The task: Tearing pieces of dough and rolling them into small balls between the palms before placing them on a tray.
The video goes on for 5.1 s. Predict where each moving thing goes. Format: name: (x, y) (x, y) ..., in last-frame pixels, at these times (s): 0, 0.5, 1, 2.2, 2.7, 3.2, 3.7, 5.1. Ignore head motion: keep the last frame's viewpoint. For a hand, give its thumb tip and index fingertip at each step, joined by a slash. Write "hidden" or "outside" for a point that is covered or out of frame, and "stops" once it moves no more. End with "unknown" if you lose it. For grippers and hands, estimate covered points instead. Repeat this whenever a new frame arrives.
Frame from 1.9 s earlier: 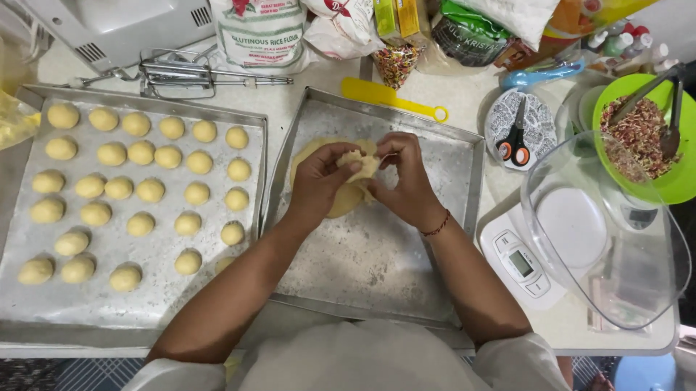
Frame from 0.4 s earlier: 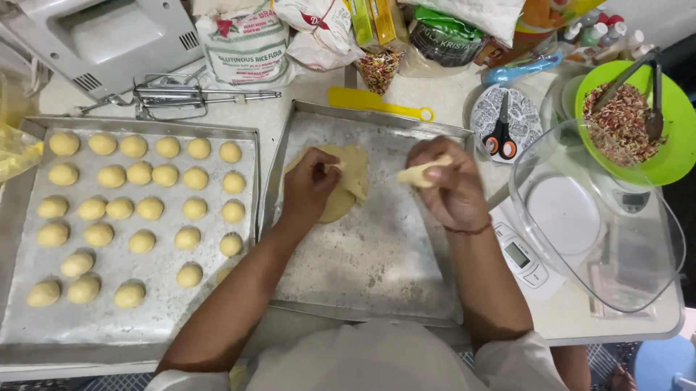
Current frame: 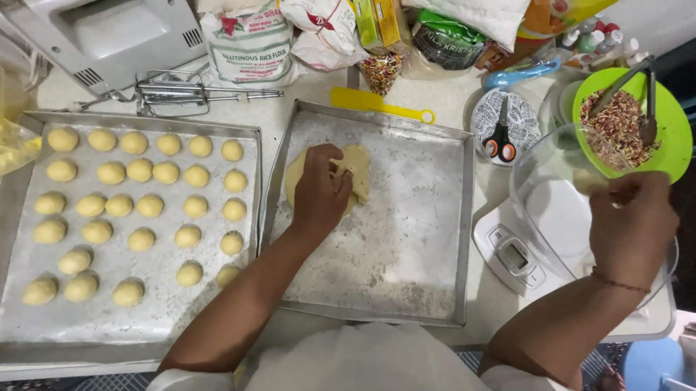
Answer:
small piece of yellow dough: (491, 190) (547, 205) (565, 163) (353, 180) (353, 169) (346, 185) (354, 166) (346, 188)
left hand: (347, 174)/(341, 156) (347, 182)/(347, 165) (350, 178)/(338, 136) (343, 161)/(361, 173) (342, 156)/(365, 156) (325, 150)/(334, 134) (347, 161)/(361, 163) (357, 190)/(357, 160)
right hand: (592, 182)/(616, 187) (585, 195)/(586, 193) (560, 172)/(573, 154) (344, 193)/(355, 169) (348, 188)/(360, 152) (341, 196)/(347, 176) (354, 181)/(363, 158) (347, 204)/(347, 163)

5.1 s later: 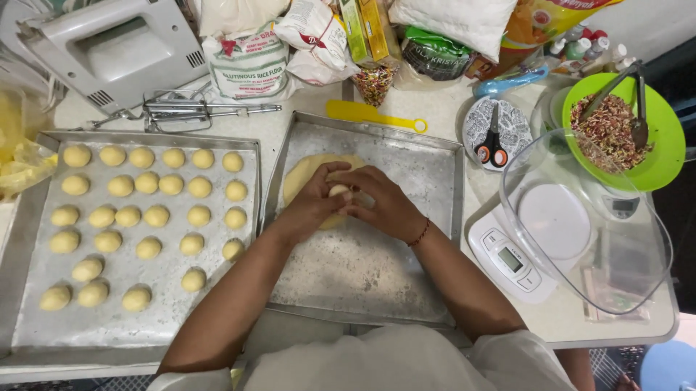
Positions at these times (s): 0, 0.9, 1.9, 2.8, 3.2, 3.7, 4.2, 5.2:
small piece of yellow dough: (339, 192) (343, 188) (340, 192) (351, 190) (345, 188) (341, 183) (337, 182) (322, 169)
left hand: (350, 194)/(350, 166) (351, 185)/(360, 169) (347, 190)/(339, 158) (347, 185)/(357, 192) (337, 172)/(353, 177) (351, 187)/(355, 173) (353, 188)/(349, 176) (322, 165)/(333, 157)
right hand: (340, 208)/(340, 169) (341, 201)/(353, 178) (346, 201)/(342, 181) (353, 191)/(351, 188) (348, 191)/(344, 169) (352, 190)/(345, 177) (353, 189)/(351, 180) (348, 197)/(357, 175)

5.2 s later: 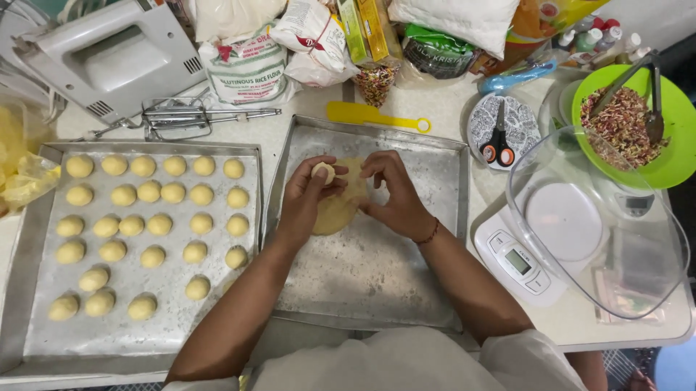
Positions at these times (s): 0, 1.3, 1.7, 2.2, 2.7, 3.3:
small piece of yellow dough: (323, 173) (351, 184) (360, 168) (342, 177) (341, 190) (342, 186)
left hand: (323, 169)/(334, 160) (333, 176)/(348, 158) (344, 185)/(349, 175) (334, 172)/(354, 167) (343, 182)/(351, 177) (334, 170)/(352, 169)
right hand: (350, 200)/(359, 178) (351, 184)/(356, 167) (375, 166)/(364, 156) (353, 183)/(348, 167) (341, 201)/(352, 189) (346, 191)/(346, 159)

